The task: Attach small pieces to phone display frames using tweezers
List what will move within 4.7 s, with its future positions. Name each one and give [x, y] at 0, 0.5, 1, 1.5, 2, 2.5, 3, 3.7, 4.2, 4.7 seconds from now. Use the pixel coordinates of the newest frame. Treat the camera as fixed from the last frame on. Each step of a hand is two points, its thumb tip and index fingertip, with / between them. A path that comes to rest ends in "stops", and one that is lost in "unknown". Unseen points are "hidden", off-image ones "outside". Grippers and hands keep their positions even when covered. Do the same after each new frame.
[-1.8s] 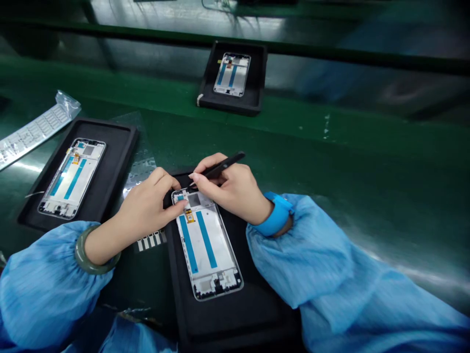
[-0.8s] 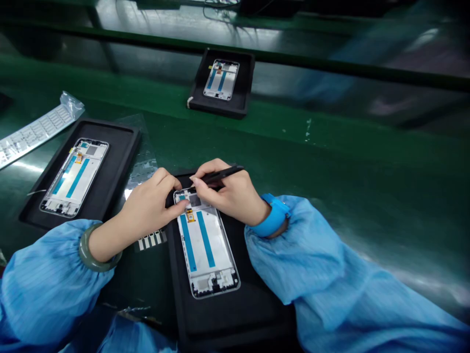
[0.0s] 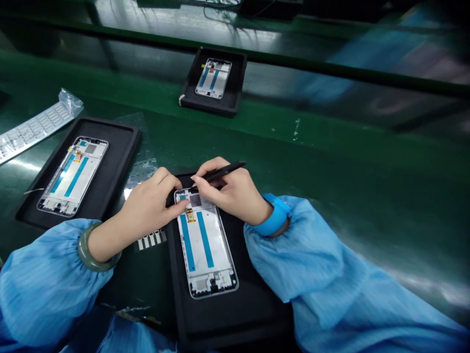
black tweezers: [219, 173] hidden hidden hidden hidden hidden [251, 306] [200, 171] [179, 189] [166, 194]
black tray with phone display frame: [222, 257] [222, 257] [239, 230] [320, 98] [303, 90] stops
black tray with phone display frame: [214, 81] [214, 81] [214, 81] [214, 81] [194, 64] [219, 128] [219, 246] [229, 261] stops
left hand: [184, 201]/[178, 190] [184, 198]/[179, 189] [179, 198]/[183, 178] [180, 207]/[185, 195] [179, 200]/[186, 192] [167, 193]/[170, 184] [150, 194]/[155, 180] [152, 214]/[156, 187] [151, 229]/[148, 197] [146, 230]/[149, 210]
right hand: [196, 180]/[195, 180] [244, 155]/[233, 154] [265, 165]/[264, 159] [353, 122]/[362, 127] [199, 108]/[199, 101] [230, 170]/[227, 160] [261, 325]/[247, 300] [168, 179]/[177, 172] [154, 200]/[163, 194] [144, 204]/[153, 203]

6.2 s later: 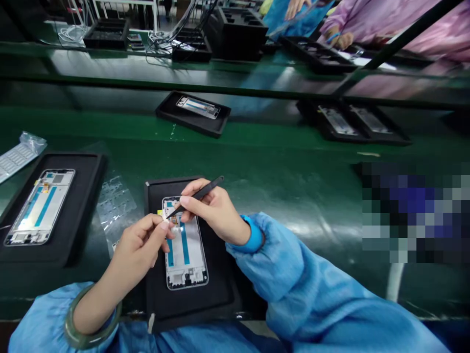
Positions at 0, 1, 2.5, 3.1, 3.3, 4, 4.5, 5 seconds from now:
black tweezers: [197, 196] [204, 187] [208, 179] [195, 186] [194, 187] [192, 192] [191, 191] [189, 195]
small silver adhesive piece: [165, 220] [174, 203] hidden hidden hidden hidden hidden hidden
left hand: [170, 221]/[170, 235] [168, 227]/[173, 216] [172, 225]/[175, 208] stops
right hand: [180, 200]/[185, 195] [184, 191]/[186, 189] [186, 183]/[188, 181] [180, 193]/[178, 189] [180, 193]/[178, 190] [179, 196]/[175, 195] [177, 195]/[174, 193] [176, 198]/[172, 196]

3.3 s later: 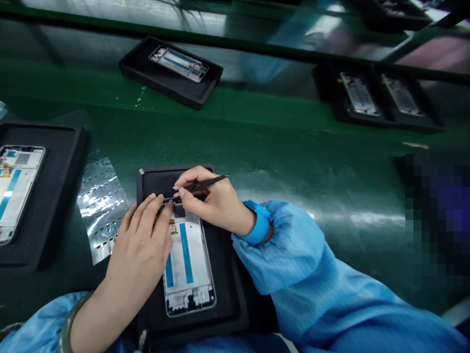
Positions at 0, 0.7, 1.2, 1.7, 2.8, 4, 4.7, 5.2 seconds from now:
black tweezers: [201, 185] [197, 192] [196, 190] [193, 196] [192, 196] [306, 105] [314, 108] [305, 115]
black tray with phone display frame: [191, 256] [191, 256] [191, 256] [191, 256] [191, 256] [245, 114] [282, 53] [282, 53]
black tray with phone display frame: [354, 95] [354, 95] [354, 95] [354, 95] [354, 95] [354, 95] [334, 84] [327, 91]
right hand: [181, 191]/[177, 187] [179, 196]/[173, 195] [176, 195]/[172, 191] [174, 198]/[169, 196] [176, 196]/[170, 197] [299, 111]/[299, 116] [306, 109]/[317, 104] [303, 121]/[310, 115]

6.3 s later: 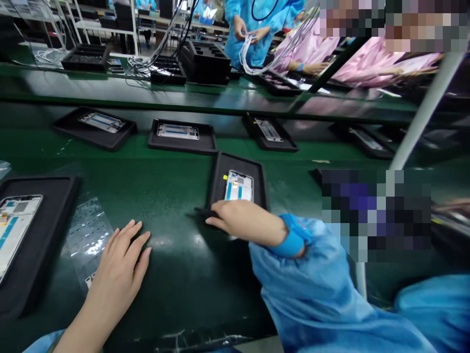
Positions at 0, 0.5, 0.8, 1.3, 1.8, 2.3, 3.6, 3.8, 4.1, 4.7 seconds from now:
black tweezers: [205, 213] [163, 227] [178, 213] [175, 212] [174, 220] [177, 213] [165, 214] [171, 203] [153, 210] [113, 222]
black tray with phone display frame: [239, 191] [171, 270] [173, 267] stops
left hand: [147, 250]/[150, 236] [139, 250]/[142, 230] [147, 255]/[153, 238] [145, 249]/[150, 234] [141, 245]/[147, 241] [144, 246]/[145, 235] [145, 249]/[147, 239] [134, 250]/[136, 235] [102, 280]/[100, 248] [93, 279]/[97, 254]
right hand: [209, 219]/[217, 217] [149, 245]/[157, 259] [156, 225]/[164, 218] [152, 227]/[162, 220] [147, 236]/[157, 228] [151, 226]/[160, 222] [146, 220]/[151, 218] [151, 206]/[154, 208] [124, 227]/[133, 218] [91, 224]/[102, 230]

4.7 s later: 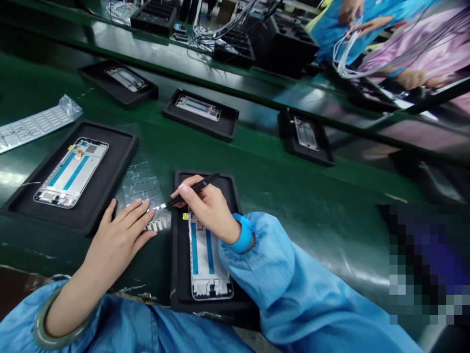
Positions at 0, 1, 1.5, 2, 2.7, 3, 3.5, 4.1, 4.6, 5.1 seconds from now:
black tweezers: [192, 190] [196, 195] [195, 194] [185, 202] [202, 198] [231, 176] [223, 187] [218, 201] [219, 200] [215, 199]
clear plastic sheet of small pieces: [145, 194] [143, 198] [140, 196] [143, 197] [157, 195] [157, 193] [153, 195] stops
left hand: [153, 231]/[157, 212] [162, 227]/[170, 208] [159, 225]/[164, 215] [153, 216]/[161, 193] [184, 212]/[194, 201] [181, 204]/[191, 194] [180, 205]/[183, 203] [178, 204]/[181, 205] [177, 206]/[180, 203] [178, 205]/[183, 201]
right hand: [177, 186]/[176, 193] [183, 195]/[175, 202] [182, 195]/[175, 203] [175, 203]/[174, 200] [188, 208]/[195, 200] [217, 175]/[208, 186] [201, 192]/[202, 188] [193, 206]/[193, 201] [192, 205]/[193, 199] [191, 202]/[192, 200]

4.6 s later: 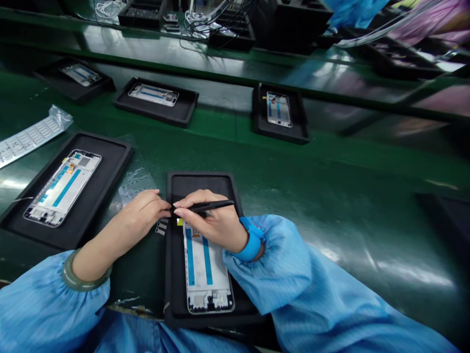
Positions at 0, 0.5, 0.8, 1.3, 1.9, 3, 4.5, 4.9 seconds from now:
black tweezers: [206, 206] [202, 204] [198, 204] [199, 195] [202, 195] [231, 187] stops
clear plastic sheet of small pieces: [143, 200] [143, 201] [143, 203] [139, 211] [139, 199] stops
small silver adhesive piece: hidden hidden hidden hidden [170, 212] [199, 207] [204, 204] [204, 204]
left hand: [165, 213]/[169, 210] [165, 212]/[172, 207] [169, 209]/[178, 205] [170, 210]/[179, 212] [173, 225]/[174, 207] [182, 233]/[192, 219] [189, 228]/[193, 218] [189, 228]/[199, 213]
right hand: [176, 213]/[178, 207] [176, 210]/[177, 207] [175, 209]/[178, 208] [175, 198]/[183, 199] [189, 187]/[191, 194] [211, 186]/[216, 187] [211, 190]/[212, 190] [209, 191]/[211, 191]

